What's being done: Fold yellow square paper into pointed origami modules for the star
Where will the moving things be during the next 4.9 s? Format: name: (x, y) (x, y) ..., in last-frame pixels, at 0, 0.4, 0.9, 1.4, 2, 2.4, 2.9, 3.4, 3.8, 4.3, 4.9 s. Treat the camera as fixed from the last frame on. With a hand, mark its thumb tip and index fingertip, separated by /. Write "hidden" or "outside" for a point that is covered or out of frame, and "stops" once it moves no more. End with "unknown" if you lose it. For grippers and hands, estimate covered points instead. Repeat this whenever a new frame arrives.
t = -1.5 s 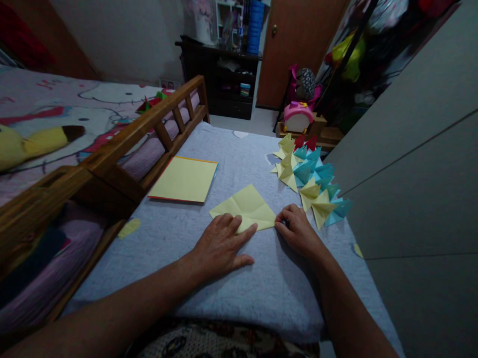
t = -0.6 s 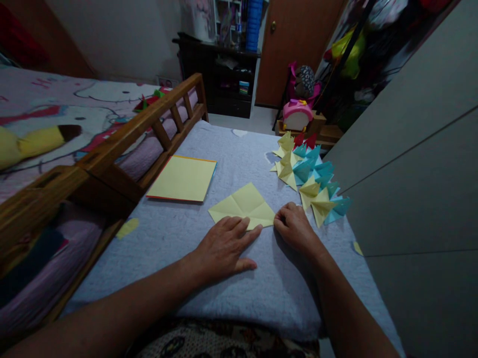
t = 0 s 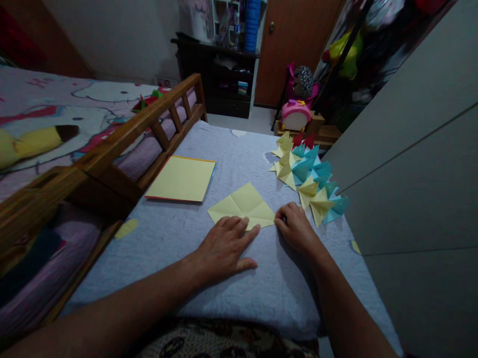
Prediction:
left hand: (256, 266)/(259, 228) (255, 266)/(258, 228) (255, 265)/(258, 228) (256, 265)/(259, 228) (255, 265)/(258, 229) (255, 264)/(258, 229) (255, 264)/(258, 228) (255, 264)/(258, 229) (246, 263)/(248, 231) (226, 263)/(228, 239) (224, 260)/(227, 241)
right hand: (277, 219)/(276, 221) (286, 226)/(277, 220) (279, 219)/(277, 223) (269, 222)/(277, 218) (277, 219)/(282, 216) (286, 214)/(284, 216) (280, 221)/(277, 223) (273, 228)/(262, 224) (259, 237)/(251, 234) (250, 246)/(232, 231) (290, 241)/(270, 228)

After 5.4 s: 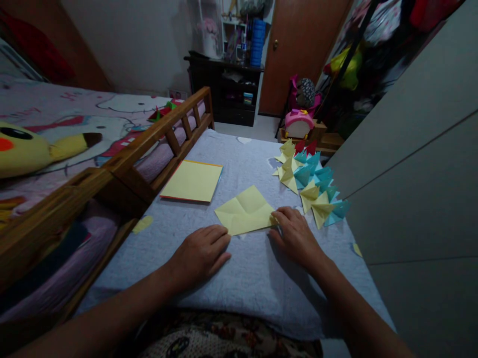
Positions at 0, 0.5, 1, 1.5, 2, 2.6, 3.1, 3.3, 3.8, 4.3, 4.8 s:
left hand: (226, 251)/(231, 242) (232, 228)/(245, 206) (242, 222)/(252, 219) (235, 216)/(241, 221) (233, 219)/(240, 216) (234, 217)/(239, 224) (238, 233)/(245, 235) (239, 234)/(241, 240) (236, 229)/(236, 233) (241, 218)/(235, 226) (239, 217)/(235, 223)
right hand: (274, 229)/(270, 218) (270, 228)/(269, 231) (265, 232)/(263, 237) (273, 231)/(265, 212) (267, 229)/(263, 231) (276, 227)/(265, 220) (273, 231)/(266, 229) (274, 235)/(265, 231) (270, 234)/(268, 237) (273, 232)/(272, 234) (277, 227)/(277, 231)

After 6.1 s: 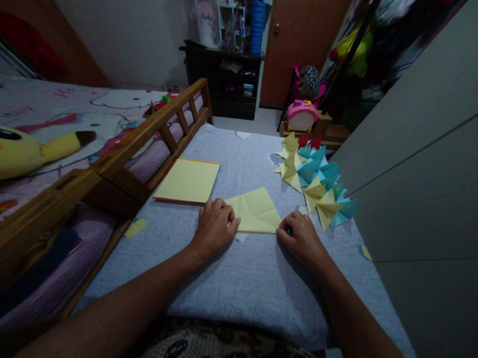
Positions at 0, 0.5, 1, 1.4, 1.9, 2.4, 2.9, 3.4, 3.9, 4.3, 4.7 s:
left hand: (236, 219)/(231, 222) (239, 218)/(243, 218) (240, 231)/(245, 230) (238, 234)/(246, 230) (239, 232)/(247, 227) (242, 236)/(252, 228) (249, 255)/(253, 229) (258, 268)/(262, 232) (258, 268)/(263, 232) (258, 268)/(260, 233) (259, 269)/(264, 230)
right hand: (281, 229)/(281, 233) (281, 229)/(281, 234) (282, 229)/(281, 235) (282, 229)/(282, 235) (281, 230)/(282, 235) (282, 229)/(282, 235) (283, 229)/(283, 234) (285, 231)/(285, 233) (293, 230)/(287, 229) (265, 259)/(255, 239) (264, 265)/(261, 236)

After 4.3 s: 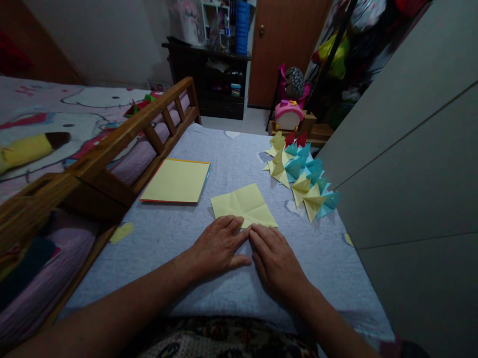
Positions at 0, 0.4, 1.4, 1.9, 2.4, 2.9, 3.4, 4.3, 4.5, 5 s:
left hand: (251, 263)/(252, 229) (252, 263)/(255, 225) (250, 262)/(252, 227) (230, 255)/(229, 232) (228, 254)/(223, 234) (224, 251)/(222, 235) (220, 239)/(225, 226) (224, 219)/(229, 221) (223, 218)/(226, 220) (228, 230)/(238, 227)
right hand: (257, 253)/(246, 234) (256, 259)/(253, 232) (261, 247)/(252, 229) (249, 244)/(238, 227) (245, 251)/(243, 230) (285, 243)/(280, 235) (259, 229)/(260, 228) (264, 236)/(251, 221) (265, 239)/(252, 221) (258, 233)/(250, 233)

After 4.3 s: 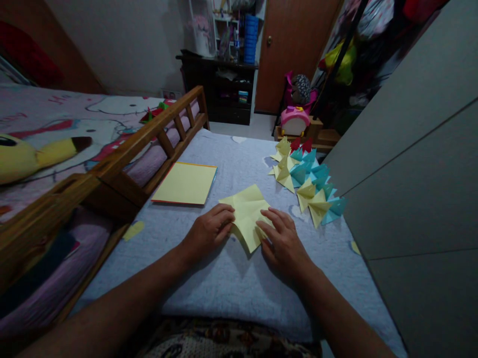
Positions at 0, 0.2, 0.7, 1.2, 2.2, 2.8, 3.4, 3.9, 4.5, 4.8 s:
left hand: (229, 221)/(234, 224) (228, 221)/(231, 223) (232, 233)/(242, 230) (230, 241)/(232, 244) (234, 219)/(228, 227) (234, 217)/(227, 224) (232, 217)/(228, 222) (232, 216)/(230, 210) (237, 227)/(240, 230) (241, 235)/(247, 225)
right hand: (268, 240)/(255, 225) (269, 243)/(257, 224) (262, 236)/(255, 237) (268, 237)/(258, 236) (274, 231)/(272, 235) stops

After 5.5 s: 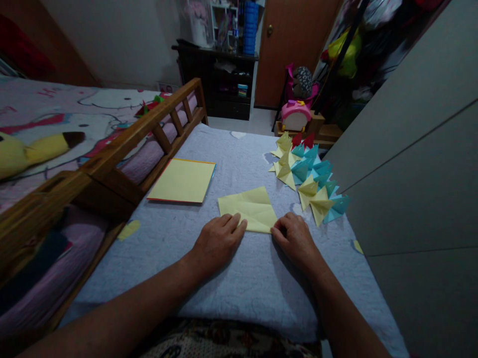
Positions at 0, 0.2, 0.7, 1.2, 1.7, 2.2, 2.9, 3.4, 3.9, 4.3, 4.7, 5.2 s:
left hand: (237, 233)/(247, 225) (238, 232)/(246, 224) (238, 232)/(246, 224) (246, 254)/(252, 227) (247, 253)/(252, 228) (247, 252)/(252, 227) (252, 261)/(257, 232) (250, 261)/(258, 231) (251, 262)/(259, 233) (250, 262)/(258, 232) stops
right hand: (274, 229)/(275, 234) (274, 228)/(275, 233) (274, 228)/(275, 233) (275, 228)/(276, 234) (276, 229)/(276, 234) (276, 228)/(277, 234) (281, 228)/(278, 227) (281, 232)/(279, 232) (280, 230)/(279, 233) (280, 231)/(275, 228) (277, 243)/(264, 236) (258, 263)/(254, 238)

